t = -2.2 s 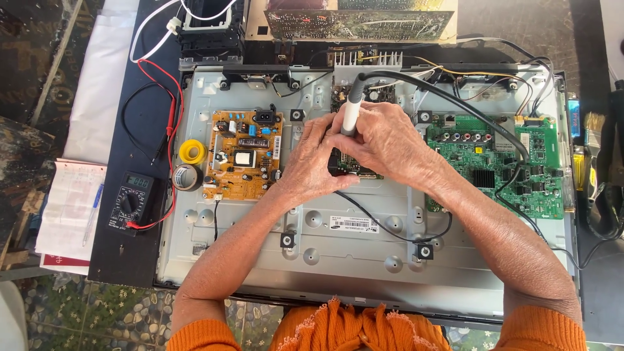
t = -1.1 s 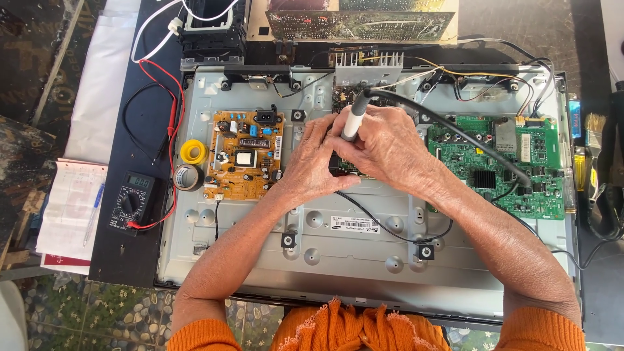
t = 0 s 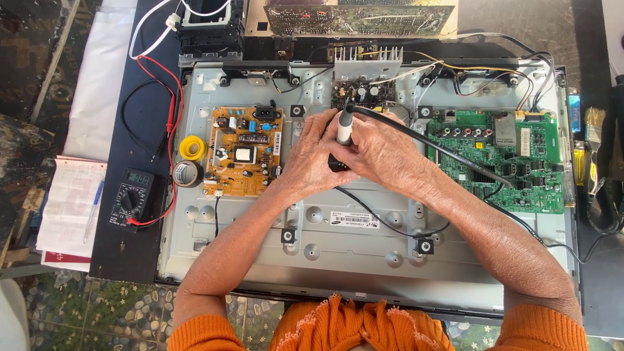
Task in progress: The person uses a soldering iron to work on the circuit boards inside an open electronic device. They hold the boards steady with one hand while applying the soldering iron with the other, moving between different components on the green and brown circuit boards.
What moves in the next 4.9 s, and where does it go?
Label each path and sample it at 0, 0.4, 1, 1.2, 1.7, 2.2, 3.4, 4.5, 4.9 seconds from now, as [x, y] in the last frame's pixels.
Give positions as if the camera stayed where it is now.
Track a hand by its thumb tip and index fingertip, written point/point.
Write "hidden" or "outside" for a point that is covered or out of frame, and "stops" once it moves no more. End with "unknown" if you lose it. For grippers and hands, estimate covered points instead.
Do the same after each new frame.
white and grey soldering iron: [344, 133] [350, 127] [347, 137] [346, 136] [349, 127] [347, 129] [352, 121] [351, 117] [369, 87]
right hand: [332, 144]/[333, 139] [337, 142]/[340, 140] [334, 149]/[338, 147] [333, 149]/[340, 146] [336, 143]/[341, 141] [332, 144]/[337, 143] [334, 140]/[334, 141] [334, 127]/[339, 131] [342, 113]/[350, 116]

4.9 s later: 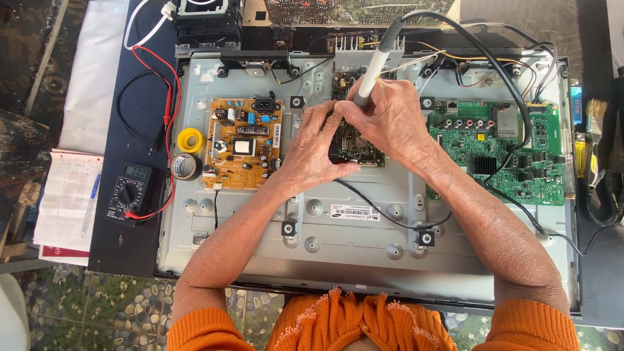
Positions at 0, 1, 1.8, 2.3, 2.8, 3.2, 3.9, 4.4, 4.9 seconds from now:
white and grey soldering iron: [371, 76] [370, 65] [324, 208] [350, 116] [365, 66] [350, 55] [304, 150] [336, 140] [375, 62]
left hand: [360, 166]/[346, 106] [358, 167]/[347, 105] [338, 146]/[347, 101] [359, 170]/[349, 104] [360, 168]/[347, 108] [356, 169]/[344, 113] [358, 144]/[346, 104] [360, 164]/[348, 107] [354, 168]/[346, 103]
right hand: [342, 103]/[351, 106] [342, 99]/[351, 101] [332, 171]/[332, 173] [335, 135]/[333, 134] [338, 109]/[339, 104] [333, 100]/[339, 105] [368, 136]/[370, 139] [333, 148]/[330, 144] [345, 99]/[350, 101]

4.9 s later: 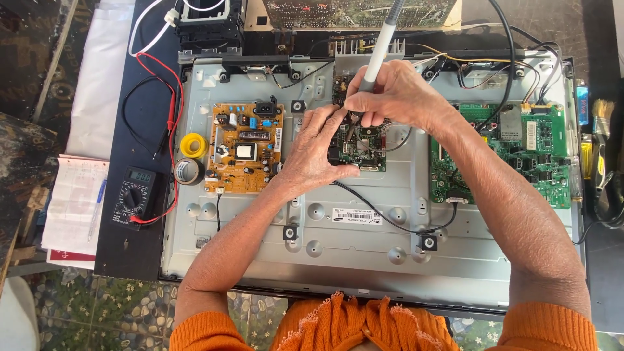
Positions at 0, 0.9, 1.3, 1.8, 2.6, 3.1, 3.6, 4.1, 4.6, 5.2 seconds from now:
white and grey soldering iron: [374, 66] [422, 130] [433, 176] [421, 182] [423, 187] [424, 187] [418, 200] [423, 193] [421, 194] [415, 201]
right hand: [345, 103]/[350, 105] [370, 141]/[369, 131] [384, 161]/[380, 158] [376, 162]/[374, 160] [384, 165]/[376, 164] [384, 164]/[376, 164] [377, 172]/[369, 173] [382, 167]/[375, 169] [380, 168]/[374, 170] [376, 174]/[371, 174]

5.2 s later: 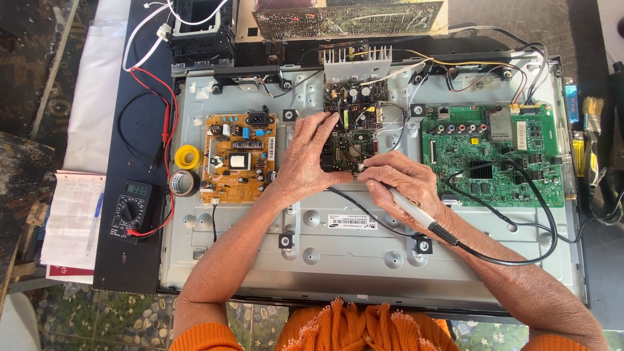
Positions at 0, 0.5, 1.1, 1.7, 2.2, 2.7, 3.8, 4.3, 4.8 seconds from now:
white and grey soldering iron: [407, 206] [402, 204] [390, 219] [419, 198] [416, 201] [412, 201] [431, 164] [421, 164] [410, 139]
right hand: [367, 180]/[363, 180] [365, 179]/[359, 179] [356, 190]/[352, 189] [377, 173]/[370, 178] [372, 175]/[366, 178] [372, 176]/[367, 180] [383, 167]/[383, 153] [375, 167]/[376, 152] [363, 146]/[364, 136]

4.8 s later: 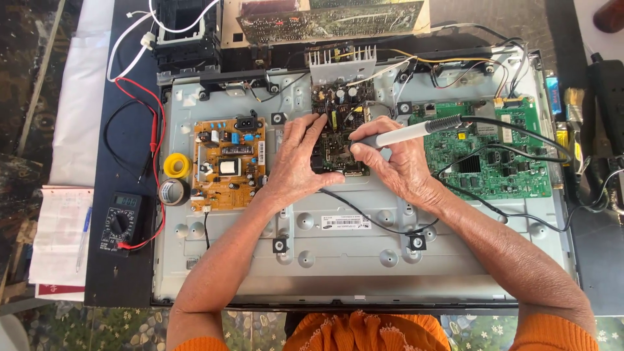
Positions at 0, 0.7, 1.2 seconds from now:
white and grey soldering iron: [399, 136] [355, 111] [352, 116]
right hand: [352, 145]/[353, 134] [327, 132]/[331, 126] [329, 132]/[333, 127]

